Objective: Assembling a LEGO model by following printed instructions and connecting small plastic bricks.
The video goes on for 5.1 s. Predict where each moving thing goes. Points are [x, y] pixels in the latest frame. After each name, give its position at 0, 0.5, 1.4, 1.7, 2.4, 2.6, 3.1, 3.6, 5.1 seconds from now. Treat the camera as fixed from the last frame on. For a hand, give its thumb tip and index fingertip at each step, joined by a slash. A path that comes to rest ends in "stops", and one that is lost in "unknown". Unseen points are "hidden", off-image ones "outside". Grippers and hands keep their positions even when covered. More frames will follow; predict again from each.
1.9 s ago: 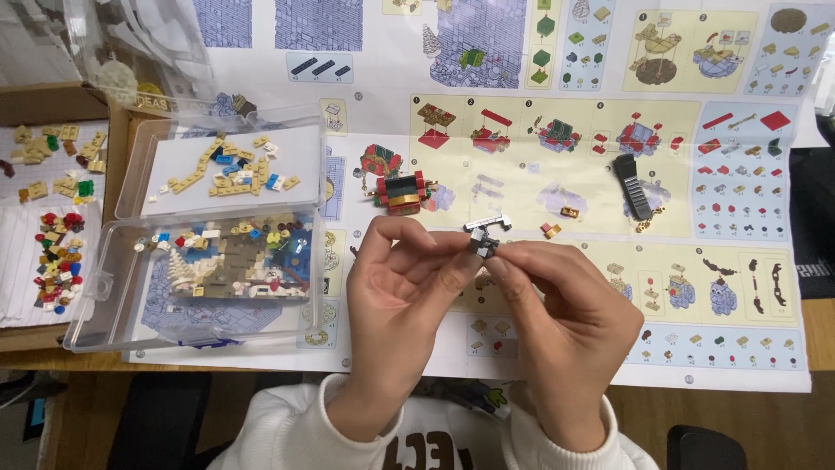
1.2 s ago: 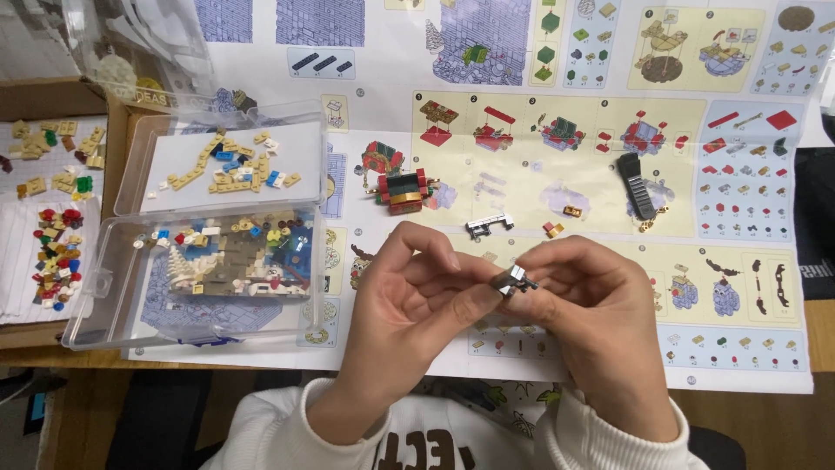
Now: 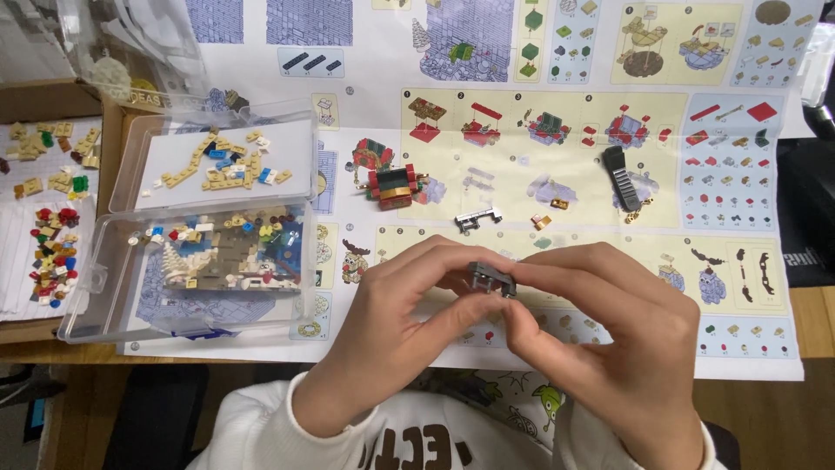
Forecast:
grey LEGO sleigh runner: [492, 278] [474, 273] [461, 251] [451, 256] [449, 270] [461, 280] [438, 246] [480, 273] [514, 242]
left hand: [498, 299]/[509, 267] [476, 277]/[490, 262] [467, 254]/[475, 243] [454, 258]/[460, 243] [451, 270]/[452, 253] [464, 286]/[461, 264] [440, 257]/[443, 238] [472, 277]/[473, 264] [465, 250]/[477, 231]
right hand: [505, 292]/[508, 264] [505, 295]/[506, 270] [495, 262]/[497, 242] [485, 264]/[487, 247] [484, 275]/[485, 262] [493, 280]/[501, 273] [503, 263]/[496, 248] [479, 288]/[486, 269] [512, 246]/[505, 230]

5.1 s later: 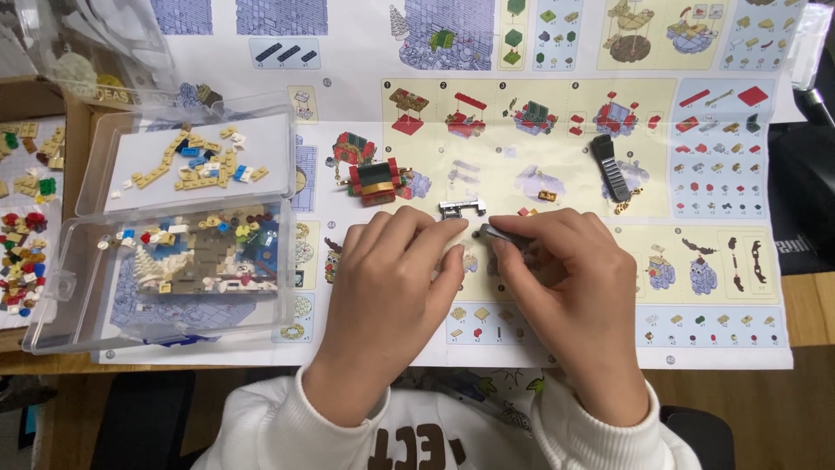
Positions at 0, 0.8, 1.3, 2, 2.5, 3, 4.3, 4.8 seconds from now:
grey LEGO sleigh runner: [502, 236] [482, 234] [483, 236] [482, 236] [482, 240] [475, 239] [527, 228] [516, 225]
left hand: [453, 246]/[464, 226] [448, 250]/[464, 222] [449, 249]/[473, 226] [441, 253]/[464, 229] [444, 258]/[461, 232] [442, 258]/[458, 225] [472, 249]/[476, 186] [469, 229]/[474, 207]
right hand: [501, 241]/[493, 225] [482, 246]/[482, 227] [484, 250]/[484, 232] [477, 244]/[478, 235] [473, 242]/[471, 239] [473, 249]/[470, 242] [524, 254]/[533, 209] [515, 235]/[519, 206]

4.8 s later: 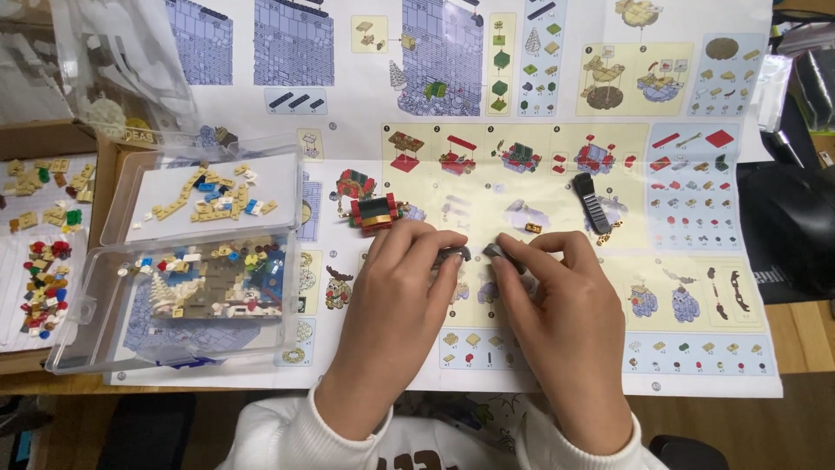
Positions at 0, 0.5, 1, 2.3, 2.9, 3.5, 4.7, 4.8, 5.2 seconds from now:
grey LEGO sleigh runner: [451, 253] [460, 275] [473, 269] [478, 300] [472, 281] [464, 277] [474, 299] [475, 302] [472, 296]
left hand: [456, 259]/[460, 239] [458, 280]/[467, 262] [465, 274]/[466, 262] [456, 299]/[467, 281] [425, 294]/[435, 263] [420, 297]/[432, 269] [453, 314]/[459, 293] [454, 309]/[448, 283] [457, 306]/[449, 278]
right hand: [499, 265]/[503, 238] [484, 278]/[482, 265] [476, 292]/[459, 259] [479, 309]/[471, 301] [461, 289]/[460, 273] [455, 289]/[454, 273] [476, 317]/[475, 271] [503, 309]/[509, 255] [485, 312]/[483, 263]

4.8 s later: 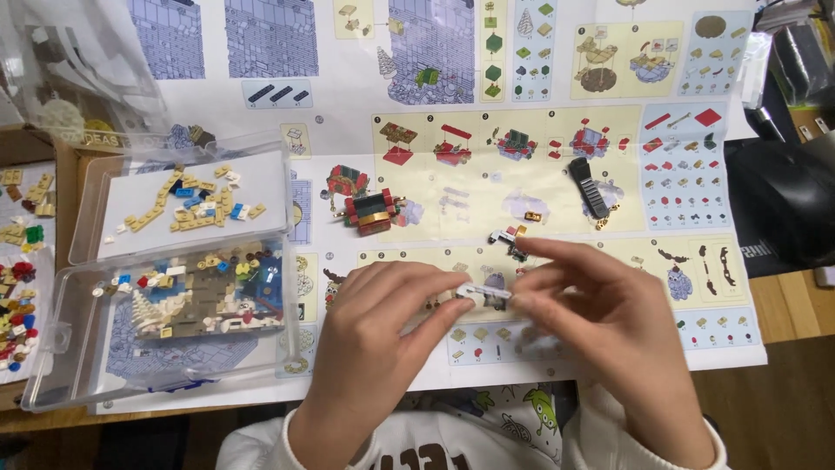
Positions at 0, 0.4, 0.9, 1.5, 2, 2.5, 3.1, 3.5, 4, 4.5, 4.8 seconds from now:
grey LEGO sleigh runner: [508, 243] [508, 243] [513, 245] [497, 254] [465, 261] [470, 257] [464, 242] [469, 246] stops
grey LEGO sleigh runner: [484, 295] [484, 288] [483, 273] [482, 274] [449, 277] [461, 265] [455, 251] [459, 248] stops
small shiny gold LEGO piece: [534, 215] [534, 215] [534, 215] [534, 215] [534, 215] [534, 215] [534, 215] [534, 215] [535, 218] [537, 224] [555, 244]
left hand: [469, 307]/[462, 281] [472, 303]/[462, 275] [467, 280]/[462, 256] [476, 290]/[479, 253] [441, 294]/[447, 255] [452, 284]/[458, 244] [448, 274]/[458, 244] [446, 273]/[457, 240] [410, 241]/[395, 179] [404, 240]/[401, 191] [405, 241]/[410, 192]
right hand: [516, 302]/[517, 246] [499, 306]/[494, 257] [538, 265]/[546, 245] [513, 269]/[520, 267] [474, 279]/[481, 274] [479, 287]/[480, 253] [478, 270]/[472, 236] [513, 265]/[512, 226] [542, 243]/[542, 208] [544, 242]/[540, 219] [563, 255]/[563, 237]

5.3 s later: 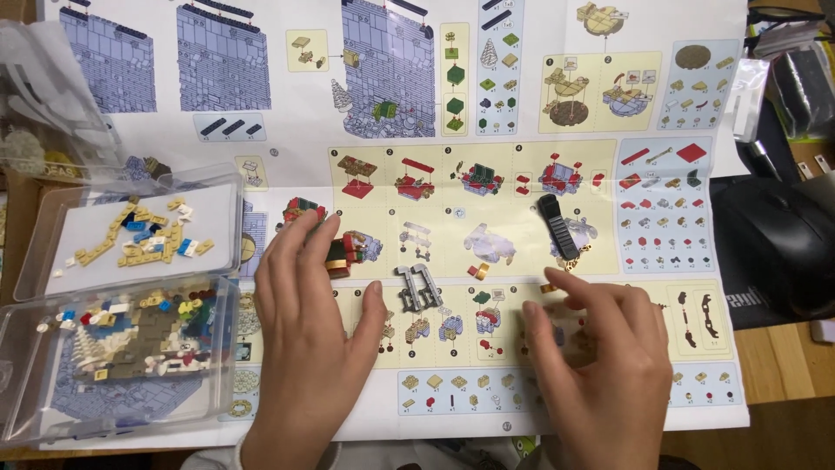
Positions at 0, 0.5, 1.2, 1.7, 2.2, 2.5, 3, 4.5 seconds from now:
grey LEGO sleigh runner: [425, 283] [425, 283] [436, 267] [458, 279] [433, 322] [438, 318] [442, 309] [489, 329]
red, green and gold LEGO sleigh body: [341, 255] [341, 255] [356, 259] [354, 263] [367, 260] [373, 263] [377, 281] [412, 307]
left hand: [369, 287]/[334, 221] [360, 285]/[342, 226] [357, 284]/[338, 227] [358, 288]/[338, 231] [352, 297]/[341, 238] [354, 295]/[350, 240] [342, 295]/[352, 241] [396, 342]/[375, 303]
right hand: [535, 306]/[550, 271] [437, 325]/[456, 289] [435, 295]/[450, 269] [456, 307]/[476, 295] [441, 338]/[439, 309] [430, 335]/[445, 320] [425, 337]/[447, 316] [463, 342]/[476, 326]

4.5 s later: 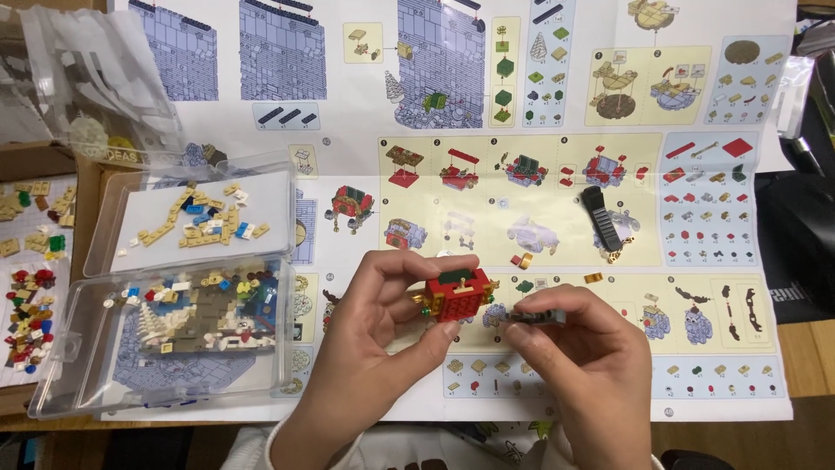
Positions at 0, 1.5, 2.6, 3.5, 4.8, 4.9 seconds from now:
grey LEGO sleigh runner: [535, 316] [515, 312] [488, 297] [483, 307] [475, 284] [472, 282]
red, green and gold LEGO sleigh body: [457, 294] [455, 293] [454, 289] [452, 295] [443, 284] [440, 282]
left hand: [453, 322]/[433, 284] [465, 329]/[448, 281] [460, 316]/[466, 269] [455, 322]/[462, 291] [449, 305]/[440, 271] [442, 300]/[436, 267]
right hand: [509, 328]/[522, 312] [509, 325]/[509, 300] [481, 316]/[501, 299] [472, 326]/[495, 320] [504, 303]/[505, 289] [511, 303]/[511, 289]

